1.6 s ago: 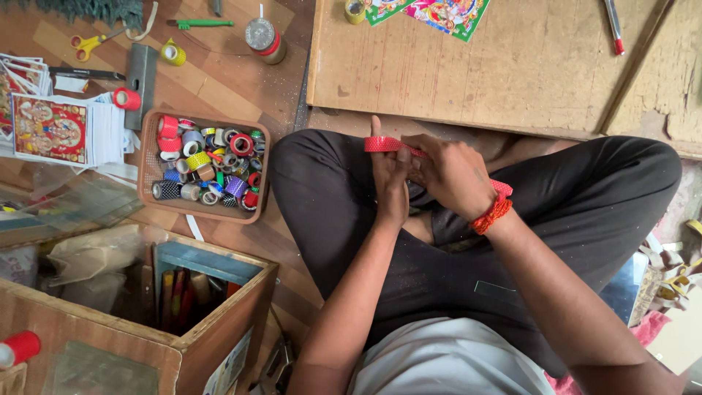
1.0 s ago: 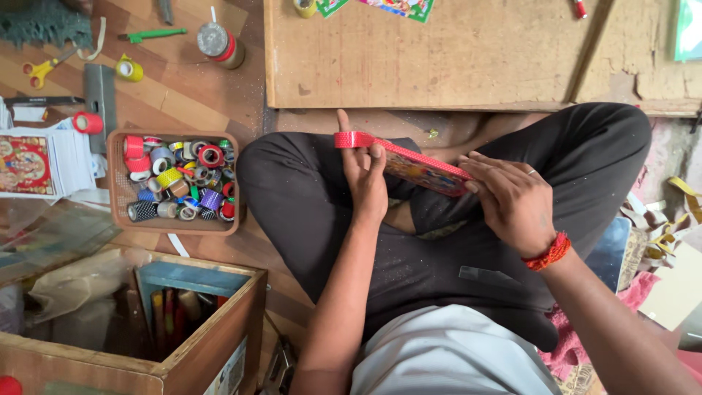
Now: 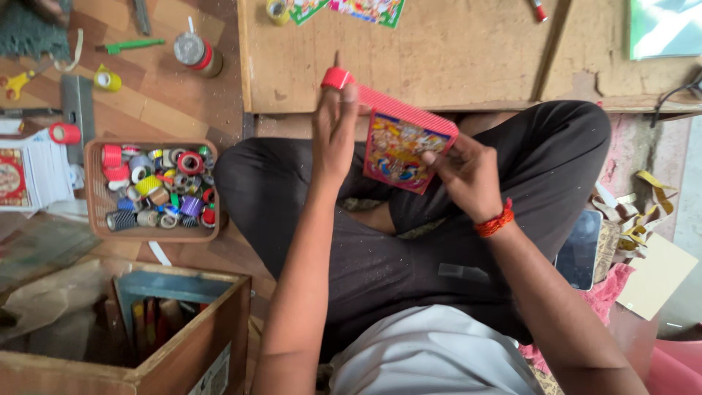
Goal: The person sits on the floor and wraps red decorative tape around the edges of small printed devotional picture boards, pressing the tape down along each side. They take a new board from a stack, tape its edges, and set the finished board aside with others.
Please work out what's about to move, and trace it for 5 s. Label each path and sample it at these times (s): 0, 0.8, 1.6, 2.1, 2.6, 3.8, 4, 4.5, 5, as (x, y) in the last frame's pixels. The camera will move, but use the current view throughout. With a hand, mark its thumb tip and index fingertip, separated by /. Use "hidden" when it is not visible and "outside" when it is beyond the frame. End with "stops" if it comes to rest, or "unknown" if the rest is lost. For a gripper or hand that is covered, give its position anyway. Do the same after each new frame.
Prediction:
red dotted tape roll: (338, 79) (333, 94) (359, 76) (365, 70) (346, 76) (336, 111) (325, 123) (340, 143) (344, 144)
red-edged picture board: (406, 148) (403, 146) (416, 142) (414, 139) (408, 141) (406, 163) (402, 173) (409, 183) (388, 179)
small glass strip: (463, 272) (463, 272) (463, 272) (463, 272) (463, 272) (463, 272) (462, 273) (429, 96) (423, 117)
left hand: (363, 88)/(349, 59) (375, 103)/(343, 72) (397, 88)/(371, 54) (399, 82)/(362, 43) (377, 91)/(349, 48) (383, 132)/(336, 82) (382, 156)/(328, 89) (406, 175)/(338, 113) (409, 176)/(338, 113)
right hand: (425, 153)/(424, 137) (425, 153)/(427, 137) (462, 118)/(461, 115) (460, 137)/(451, 103) (404, 104)/(415, 94) (490, 285)/(487, 257) (482, 279)/(481, 265) (399, 146)/(413, 136) (396, 155)/(413, 149)

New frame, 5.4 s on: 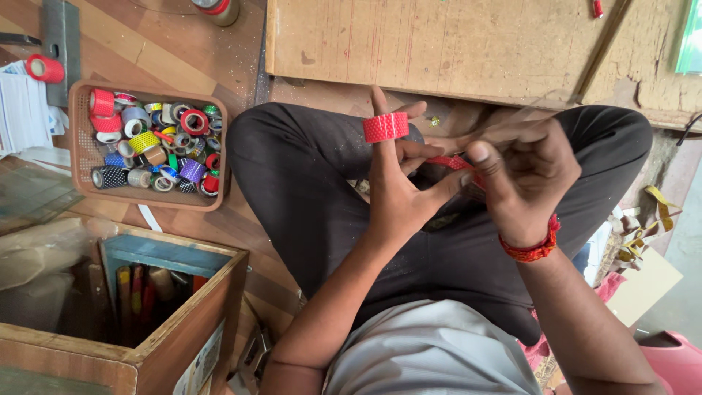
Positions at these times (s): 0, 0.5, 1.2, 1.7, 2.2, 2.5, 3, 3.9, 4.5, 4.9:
red dotted tape roll: (386, 127) (396, 131) (406, 131) (381, 127) (376, 155) (382, 164) (396, 178) (405, 165) (411, 159) (428, 154)
red-edged picture board: (451, 168) (478, 180) (447, 178) (451, 188) (444, 202) (445, 207) (447, 204) (458, 241) (475, 240) (480, 165)
small glass strip: (532, 115) (477, 262) stops
left hand: (467, 175)/(372, 96) (446, 166)/(398, 91) (468, 175)/(409, 90) (458, 166)/(383, 93) (437, 206)/(387, 120) (436, 222)/(393, 128) (458, 243)/(403, 139) (428, 193)/(427, 161) (435, 189)/(433, 169) (432, 162)/(444, 158)
right hand: (480, 139)/(501, 141) (498, 291)/(493, 277) (467, 184)/(457, 156) (494, 204)/(493, 177) (483, 231)/(511, 221) (481, 241)/(499, 228) (453, 247)/(455, 233) (476, 290)/(481, 283) (495, 289)/(505, 279) (486, 169)/(497, 148)

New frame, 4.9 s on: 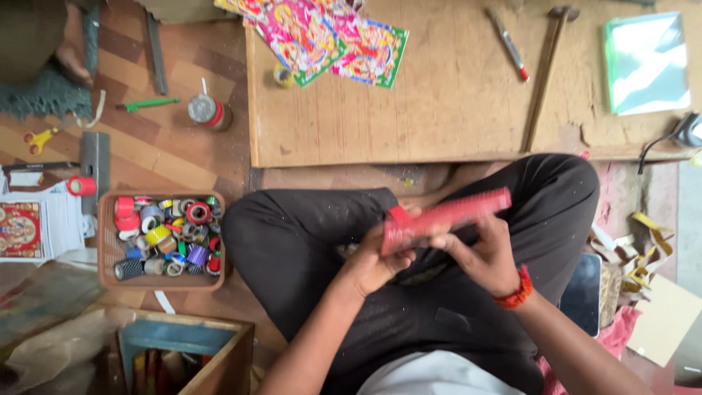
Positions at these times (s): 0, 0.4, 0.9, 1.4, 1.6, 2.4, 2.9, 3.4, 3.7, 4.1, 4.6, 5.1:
red dotted tape roll: (399, 215) (274, 128) (277, 119) stops
red-edged picture board: (448, 219) outside outside outside outside outside outside outside outside hidden hidden hidden
plain beige backing board: hidden hidden outside outside outside outside outside (391, 135) (391, 135) (395, 123) (394, 115) hidden
pink and green deity print: (302, 42) (302, 42) (302, 42) (302, 42) (302, 42) (302, 42) (302, 42) (302, 42) (302, 42) (296, 31) outside (390, 109)
left hand: (396, 225)/(412, 218) (306, 137)/(282, 145) (303, 130)/(278, 125) (252, 108)/(244, 104) (233, 111)/(236, 107) (207, 119)/(224, 112) (213, 116)/(219, 112) (253, 100)/(245, 92) (281, 36)/outside (279, 33)/outside (342, 19)/(348, 10) (378, 107)/(367, 60)
right hand: (435, 229)/(442, 210) outside outside outside outside outside outside (378, 172)/(368, 173) (396, 181)/(393, 173) (436, 159)/(434, 128) (461, 116)/(483, 75) (431, 122)/(441, 93)

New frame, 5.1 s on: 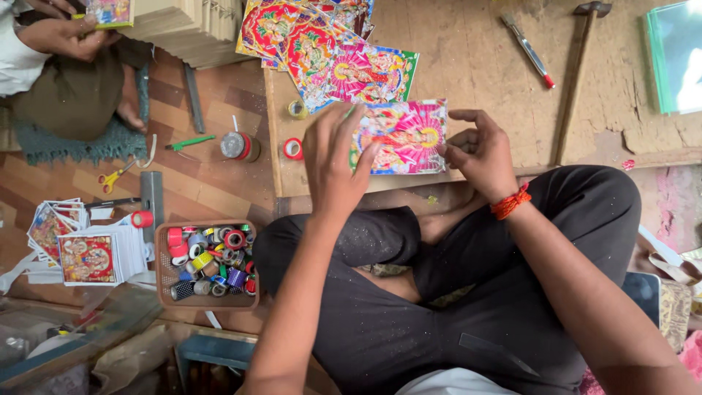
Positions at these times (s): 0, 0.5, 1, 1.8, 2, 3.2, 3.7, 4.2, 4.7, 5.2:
pink and green deity print: (397, 138) (401, 156) (401, 155) (402, 155) (401, 155) (402, 149) stops
clear glass pane: (677, 58) (677, 58) (677, 58) hidden hidden (687, 82) (620, 90) (551, 98) (393, 150) (397, 149)
left hand: (379, 145)/(360, 106) (379, 197)/(368, 174) (378, 196)/(369, 181) (377, 194)/(365, 176) (376, 194)/(365, 177) (374, 186)/(367, 169) (365, 185)/(349, 161) (334, 176)/(325, 157) (367, 189)/(349, 164) (362, 185)/(357, 171)
right hand: (440, 149)/(450, 118) (449, 193)/(440, 176) (445, 183)/(439, 174) (446, 184)/(440, 176) (445, 184)/(440, 177) (640, 108)/(686, 76) unknown

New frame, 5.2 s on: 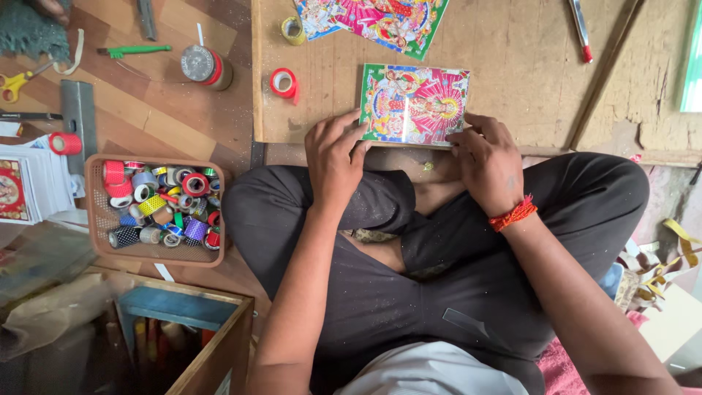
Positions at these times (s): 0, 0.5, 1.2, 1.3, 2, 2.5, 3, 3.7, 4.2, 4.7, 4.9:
clear glass pane: (415, 105) (414, 107) (419, 105) (420, 104) (421, 105) (417, 106) (419, 108) (487, 153) (415, 112) stops
left hand: (368, 143)/(365, 125) (371, 143)/(366, 125) (376, 82)/(371, 65) (377, 80)/(371, 61) (379, 80)/(371, 66) (376, 77)/(370, 61) (379, 84)/(372, 65) (370, 69)/(369, 70) (371, 81)/(369, 65) stops
right hand: (464, 148)/(455, 137) (459, 150)/(453, 138) (463, 151)/(460, 139) (464, 149)/(461, 140) (464, 150)/(466, 134) (463, 153)/(464, 137) (459, 160)/(463, 146) (522, 157)/(527, 157) (458, 128)/(470, 113) (458, 157)/(457, 140) (456, 157)/(457, 139)

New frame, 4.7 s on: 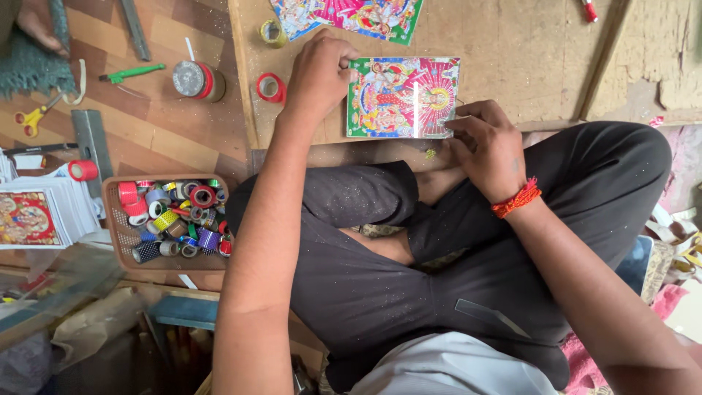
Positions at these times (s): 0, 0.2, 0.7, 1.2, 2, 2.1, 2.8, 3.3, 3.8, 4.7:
left hand: (354, 72)/(353, 59) (354, 71)/(352, 58) (361, 64)/(354, 53) (364, 62)/(357, 51) (353, 133)/(343, 113) (354, 132)/(342, 113) (350, 126)/(338, 104) (354, 126)/(338, 109) (351, 115)/(339, 105) (296, 87)/(285, 66)
right hand: (454, 143)/(451, 125) (452, 143)/(451, 125) (436, 158)/(437, 139) (436, 151)/(439, 140) (438, 150)/(442, 137) (442, 153)/(445, 135) (466, 101)/(457, 89) (463, 103)/(463, 92) (463, 104)/(465, 92) (496, 106)/(495, 89)

